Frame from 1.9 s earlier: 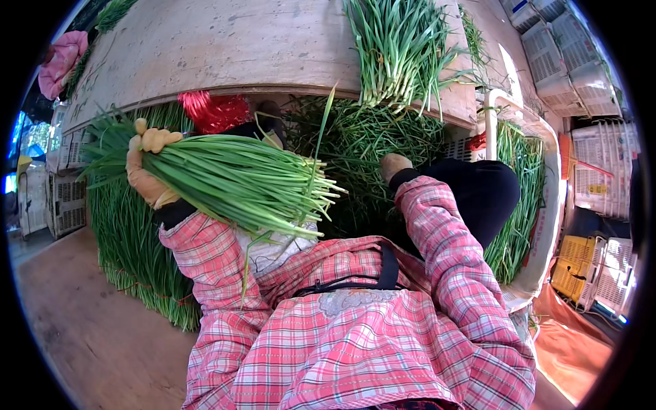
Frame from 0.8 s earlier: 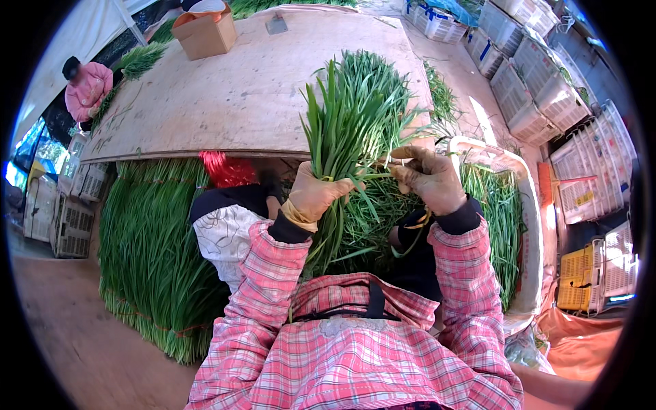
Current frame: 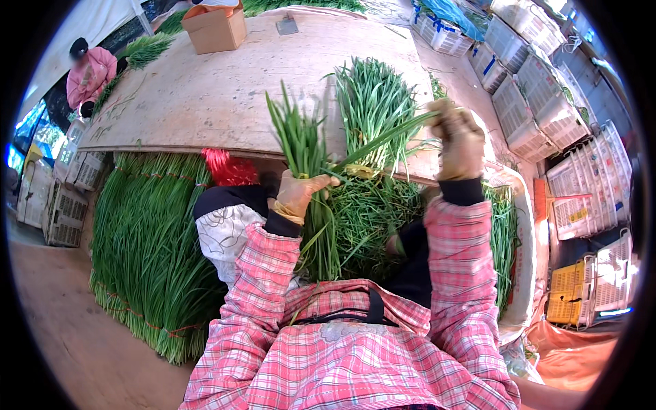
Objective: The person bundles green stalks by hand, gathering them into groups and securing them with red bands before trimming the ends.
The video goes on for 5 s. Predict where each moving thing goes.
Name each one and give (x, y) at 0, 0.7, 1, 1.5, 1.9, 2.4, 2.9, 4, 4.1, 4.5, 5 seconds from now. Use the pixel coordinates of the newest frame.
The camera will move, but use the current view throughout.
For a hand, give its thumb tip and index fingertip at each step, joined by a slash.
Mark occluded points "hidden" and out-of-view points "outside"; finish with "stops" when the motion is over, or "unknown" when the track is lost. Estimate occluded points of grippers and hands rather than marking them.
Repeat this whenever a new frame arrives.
bunch of green stalks: (311, 179) (283, 189) (291, 176) (290, 188) (268, 191) (265, 189) (283, 181) (207, 223) (211, 233) (214, 227) (218, 208)
left hand: (327, 180)/(330, 175) (292, 170)/(290, 153) (306, 160)/(305, 134) (297, 163)/(303, 149) (261, 165)/(265, 149) (266, 170)/(267, 152) (298, 174)/(301, 158) (188, 211)/(196, 198) (179, 220)/(188, 207) (189, 207)/(197, 206) (194, 206)/(195, 209)
right hand: (446, 103)/(433, 105) (432, 100)/(427, 101) (375, 119)/(375, 119) (348, 152)/(354, 150) (357, 215)/(355, 219) (372, 194)/(363, 204) (311, 167)/(319, 142) (375, 119)/(376, 111) (378, 131)/(377, 121) (316, 209)/(315, 203) (317, 219)/(317, 218)

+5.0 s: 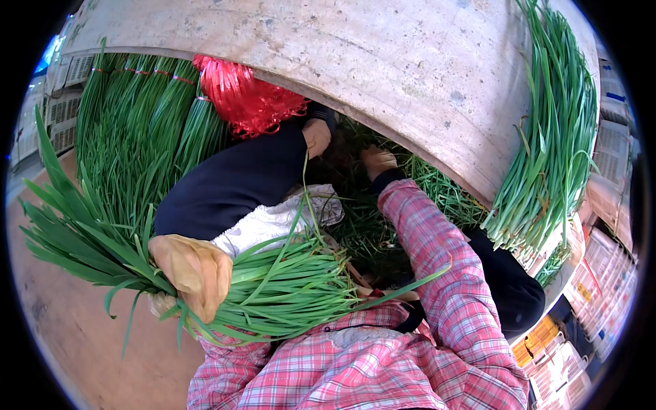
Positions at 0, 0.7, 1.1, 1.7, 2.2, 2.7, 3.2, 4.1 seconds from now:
bunch of green stalks: (220, 287) (261, 280) (279, 344) (225, 158) (271, 50) (157, 20) hidden hidden
red tie band: hidden (410, 194) (381, 321) (439, 105) (417, 18) stops
left hand: (173, 309)/(175, 304) (274, 271)/(301, 223) (307, 360)/(344, 300) outside outside unknown
right hand: (375, 155)/(375, 151) (415, 236)/(415, 220) (412, 318)/(417, 303) (510, 212)/(512, 201) (438, 273)/(440, 268) (389, 236)/(395, 227) (294, 224)/(292, 210) (316, 271)/(317, 261)

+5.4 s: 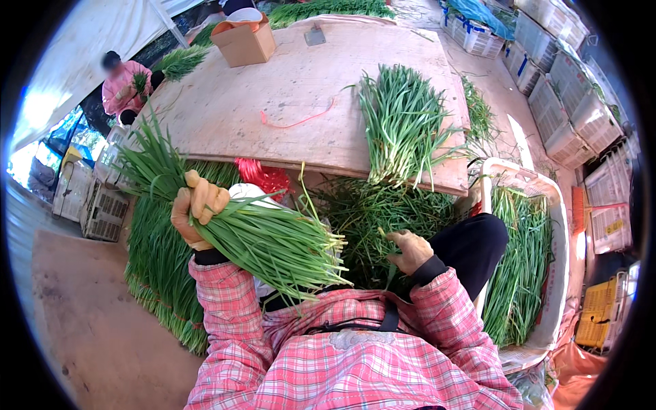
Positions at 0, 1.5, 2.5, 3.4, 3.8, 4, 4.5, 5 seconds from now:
bunch of green stalks: (241, 225) (254, 201) (270, 220) (275, 243) (271, 242) (267, 241) (262, 246) (262, 238)
single green stalk: (390, 251) (281, 127) stops
left hand: (185, 189)/(193, 182) (250, 185)/(261, 179) (206, 188)/(211, 176) (217, 215)/(218, 218) (223, 213)/(220, 220) (217, 210)/(215, 217) (185, 218)/(186, 215) (185, 210)/(190, 222)
right hand: (387, 250)/(390, 237) (297, 150)/(306, 154) (398, 229)/(394, 231) (412, 208)/(406, 211) (327, 244)/(329, 231) (347, 227)/(349, 227) (386, 230)/(393, 216) (399, 239)/(397, 223)

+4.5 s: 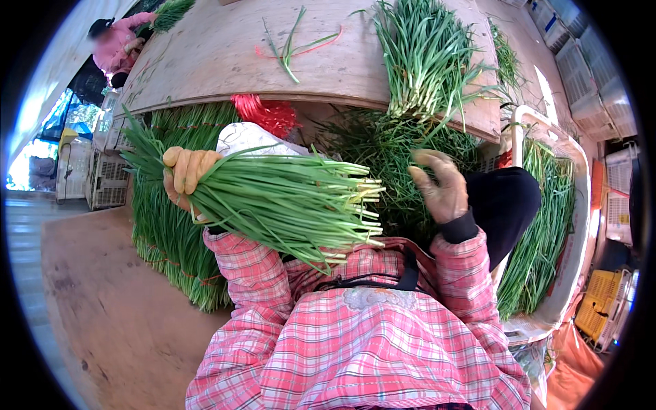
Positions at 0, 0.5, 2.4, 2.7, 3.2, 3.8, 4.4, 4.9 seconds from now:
bunch of green stalks: (261, 195) (263, 184) (264, 147) (259, 148) (257, 139) (261, 134) stops
left hand: (167, 174)/(167, 170) (170, 164)/(176, 177) (200, 139)/(203, 135) (199, 135)/(203, 133) (214, 121)/(217, 118) (215, 117)/(218, 114) (209, 123)/(215, 122) (206, 137)/(214, 127)
right hand: (410, 174)/(419, 158) (425, 186)/(424, 167) (336, 201)/(325, 177) (385, 204)/(388, 202) (328, 174)/(322, 172) (407, 175)/(412, 177) (372, 185)/(371, 184) (320, 157)/(323, 130)

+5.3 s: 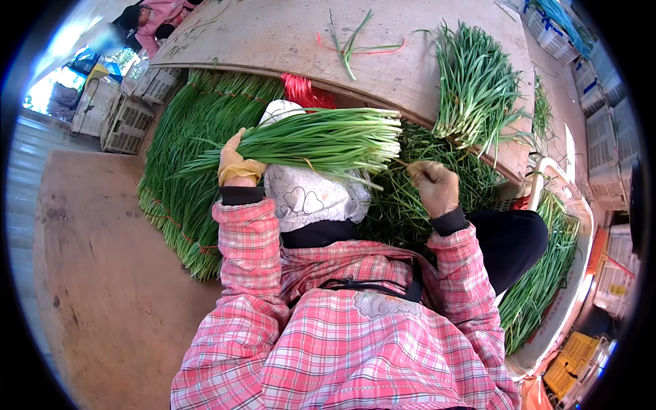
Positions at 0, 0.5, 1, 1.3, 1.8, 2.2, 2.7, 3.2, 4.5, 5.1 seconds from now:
bunch of green stalks: (299, 141) (299, 139) (302, 141) (305, 137) (305, 131) (305, 133) (307, 151) (305, 147) (301, 151) (300, 162)
left hand: (238, 132)/(246, 127) (238, 136)/(247, 130) (229, 147)/(237, 139) (231, 144)/(240, 136) (233, 149)/(244, 139) (230, 149)/(240, 140) (235, 145)/(245, 139) (234, 147)/(244, 141) (241, 153)/(242, 143) (225, 153)/(229, 137)
right hand: (408, 169)/(406, 167) (351, 194)/(360, 171) (415, 203)/(427, 192) (384, 177)/(387, 172) (376, 161)/(376, 157) (399, 156)/(406, 136) (422, 204)/(420, 201) (363, 173)/(377, 171) (423, 192)/(434, 180) (395, 205)/(399, 178)

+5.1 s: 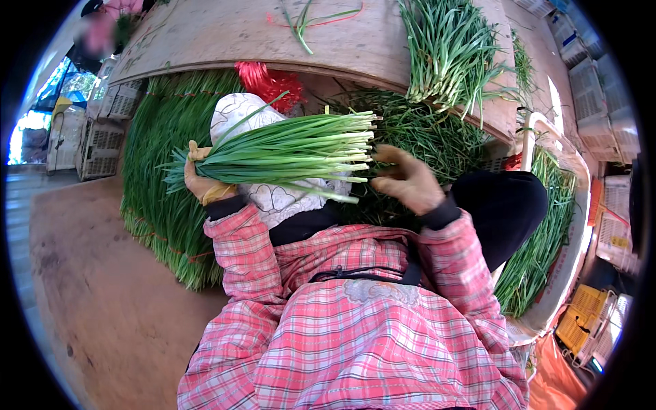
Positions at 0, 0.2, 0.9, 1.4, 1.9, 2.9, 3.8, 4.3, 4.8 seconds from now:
bunch of green stalks: (269, 152) (270, 157) (267, 174) (268, 171) (266, 168) (266, 165) stops
left hand: (189, 158)/(190, 141) (186, 156)/(188, 148) (185, 165)/(186, 158) (186, 162)/(186, 152) (187, 161)/(187, 150) (188, 158)/(188, 147) (189, 156)/(190, 140) stops
right hand: (377, 183)/(378, 152) (372, 163)/(368, 158) (403, 176)/(412, 161) (362, 171)/(359, 157) (347, 175)/(337, 170) (392, 167)/(399, 142) (348, 192)/(353, 190) (350, 210)/(345, 192) (386, 206)/(376, 189)

